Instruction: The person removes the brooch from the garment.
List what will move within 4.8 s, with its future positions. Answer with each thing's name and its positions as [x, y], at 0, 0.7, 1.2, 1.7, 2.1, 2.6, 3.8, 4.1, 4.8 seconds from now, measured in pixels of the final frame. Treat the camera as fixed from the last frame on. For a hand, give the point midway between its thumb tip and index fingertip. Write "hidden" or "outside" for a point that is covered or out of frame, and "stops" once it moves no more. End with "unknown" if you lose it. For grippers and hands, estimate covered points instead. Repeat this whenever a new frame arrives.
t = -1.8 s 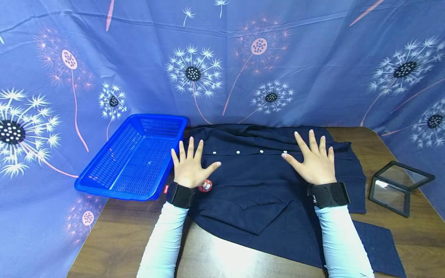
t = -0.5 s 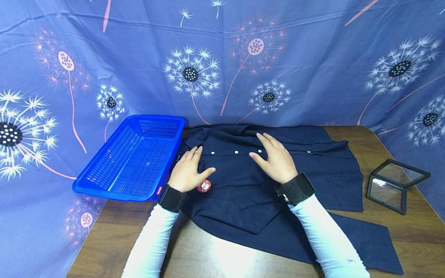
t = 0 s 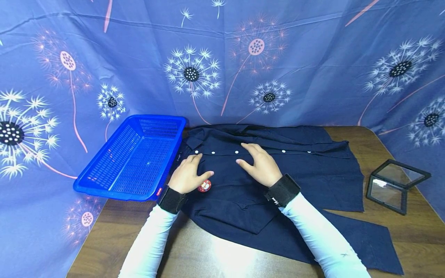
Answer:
left hand: [211, 164] [209, 174] [209, 182] [209, 186] stops
right hand: [243, 153] [228, 164] [222, 171] [218, 179] [217, 183] [215, 184] stops

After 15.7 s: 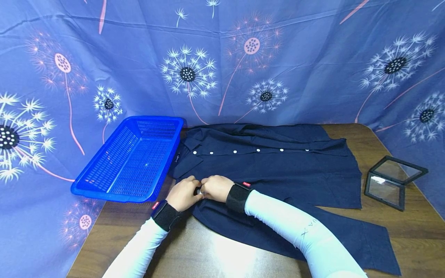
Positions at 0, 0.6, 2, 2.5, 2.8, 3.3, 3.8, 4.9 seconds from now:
left hand: [205, 196] [205, 195] [205, 192] [204, 190] [202, 191] [201, 190] [200, 189] [204, 184]
right hand: [207, 198] [208, 196] [208, 196] [210, 191] [210, 189] [210, 188] [211, 186] [209, 184]

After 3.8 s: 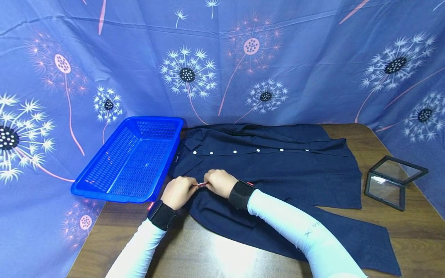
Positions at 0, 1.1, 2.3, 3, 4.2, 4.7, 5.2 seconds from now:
round red brooch: [202, 184] [202, 184] [202, 187] [202, 188] [204, 190] [209, 186] [216, 178]
right hand: [211, 186] [209, 184] [209, 186] [210, 186] [212, 188] [218, 185] [225, 177]

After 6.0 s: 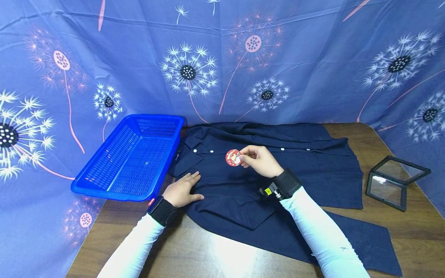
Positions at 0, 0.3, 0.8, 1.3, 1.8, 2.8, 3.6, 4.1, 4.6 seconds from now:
round red brooch: [234, 158] [243, 151] [251, 146] [256, 144] [258, 142] [251, 144] [242, 151] [239, 154] [239, 155]
right hand: [243, 158] [253, 151] [262, 147] [267, 145] [269, 143] [264, 148] [255, 154] [252, 158] [252, 158]

